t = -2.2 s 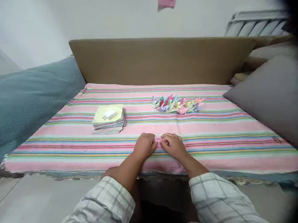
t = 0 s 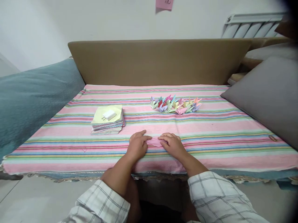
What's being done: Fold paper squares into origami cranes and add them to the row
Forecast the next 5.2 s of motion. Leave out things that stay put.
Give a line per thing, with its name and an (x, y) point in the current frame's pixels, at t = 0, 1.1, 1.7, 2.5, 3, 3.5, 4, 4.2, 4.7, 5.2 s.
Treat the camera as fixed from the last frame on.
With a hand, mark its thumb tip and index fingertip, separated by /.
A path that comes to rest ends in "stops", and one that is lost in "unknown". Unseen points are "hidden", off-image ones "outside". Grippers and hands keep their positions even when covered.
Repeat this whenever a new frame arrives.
pink origami paper: (154, 142) (162, 142) (158, 143) (157, 141) (157, 141) (159, 142) (158, 140) (159, 141) (162, 139) (156, 140)
left hand: (145, 143)/(152, 139) (163, 161)/(162, 142) (157, 151)/(158, 140) (154, 141)/(157, 140) (155, 140)/(158, 139) (156, 142)/(156, 138) (157, 152)/(160, 141) (160, 155)/(160, 141) (163, 157)/(162, 142) (157, 157)/(153, 139)
right hand: (161, 142)/(158, 139) (170, 139)/(163, 136) (160, 147)/(156, 139) (159, 143)/(159, 140) (160, 141)/(158, 141) (160, 142)/(161, 142) (159, 140)/(162, 140) (159, 138)/(161, 139) (168, 132)/(167, 131) (161, 151)/(159, 138)

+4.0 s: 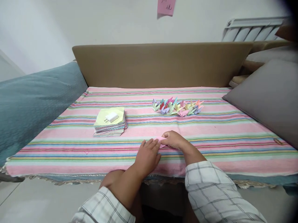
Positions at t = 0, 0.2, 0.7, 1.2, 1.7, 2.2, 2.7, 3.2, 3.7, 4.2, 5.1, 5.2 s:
left hand: (160, 154)/(162, 143) (163, 158)/(162, 143) (166, 160)/(164, 144) (160, 159)/(156, 142) (162, 147)/(160, 147) (162, 147)/(159, 147) (159, 144)/(157, 147) (158, 144)/(157, 147) (156, 143)/(161, 143) (150, 146)/(155, 145) (170, 159)/(165, 144) (168, 156)/(164, 145)
right hand: (161, 142)/(165, 143) (162, 140)/(164, 142) (171, 134)/(170, 134) (164, 154)/(161, 141) (165, 148)/(161, 141) (164, 145)/(163, 146) (164, 143)/(165, 145) (164, 143)/(166, 145) (166, 143)/(166, 143) (167, 143)/(163, 141) (170, 147)/(162, 146) (169, 148)/(161, 149)

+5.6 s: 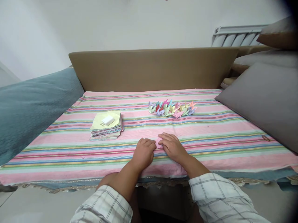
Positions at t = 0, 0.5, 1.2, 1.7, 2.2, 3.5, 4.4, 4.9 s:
left hand: (152, 151)/(157, 150) (157, 152)/(156, 148) (156, 147)/(155, 148) (155, 145)/(153, 148) (154, 145)/(152, 149) (152, 143)/(156, 144) (155, 152)/(158, 148) (154, 153)/(158, 149)

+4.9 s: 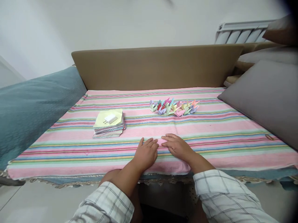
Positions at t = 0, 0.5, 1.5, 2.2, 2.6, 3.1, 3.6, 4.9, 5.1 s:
left hand: (156, 150)/(159, 147) (156, 151)/(160, 147) (155, 141)/(157, 138) (156, 141)/(157, 138) (157, 140)/(157, 138) (157, 141)/(157, 139) (157, 141)/(157, 139) (155, 143)/(155, 145) (155, 145)/(157, 146)
right hand: (168, 145)/(161, 145) (166, 141)/(161, 142) (160, 142)/(159, 143) (160, 141)/(159, 143) (160, 142)/(158, 139) (160, 142)/(158, 138) (161, 142)/(159, 138) (160, 144)/(158, 144) (162, 145)/(159, 144)

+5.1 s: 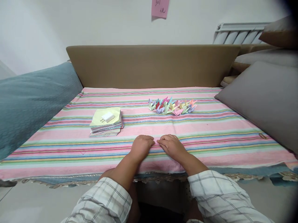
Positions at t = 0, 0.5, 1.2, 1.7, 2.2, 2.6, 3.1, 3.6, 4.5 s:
left hand: (153, 144)/(155, 145) (154, 144)/(154, 143) (155, 142)/(154, 141) (153, 140)/(156, 136) (156, 144)/(155, 145) (156, 144)/(156, 141) stops

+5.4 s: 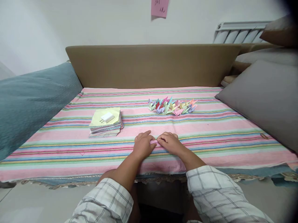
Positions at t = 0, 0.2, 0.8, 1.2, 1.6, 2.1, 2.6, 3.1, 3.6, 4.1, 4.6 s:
pink origami paper: (156, 142) (156, 142) (156, 143) (156, 143) (156, 143) (157, 144) (157, 145) (157, 144) (158, 144) (157, 144) (163, 144)
left hand: (155, 144)/(155, 140) (155, 144)/(155, 140) (155, 144)/(154, 141) (155, 144)/(154, 142) (156, 144)/(155, 141) (155, 144)/(156, 142) (155, 143)/(156, 146) (154, 146)/(157, 146) (153, 147)/(157, 147) (149, 149)/(153, 148) (159, 147)/(159, 144)
right hand: (159, 139)/(157, 142) (158, 139)/(158, 140) (158, 141)/(159, 141) (158, 141)/(158, 141) (158, 140)/(159, 141) (159, 141)/(160, 142) (160, 143)/(160, 144) (161, 145)/(160, 145) (162, 145)/(161, 145) (168, 147)/(162, 146) (172, 146)/(167, 145)

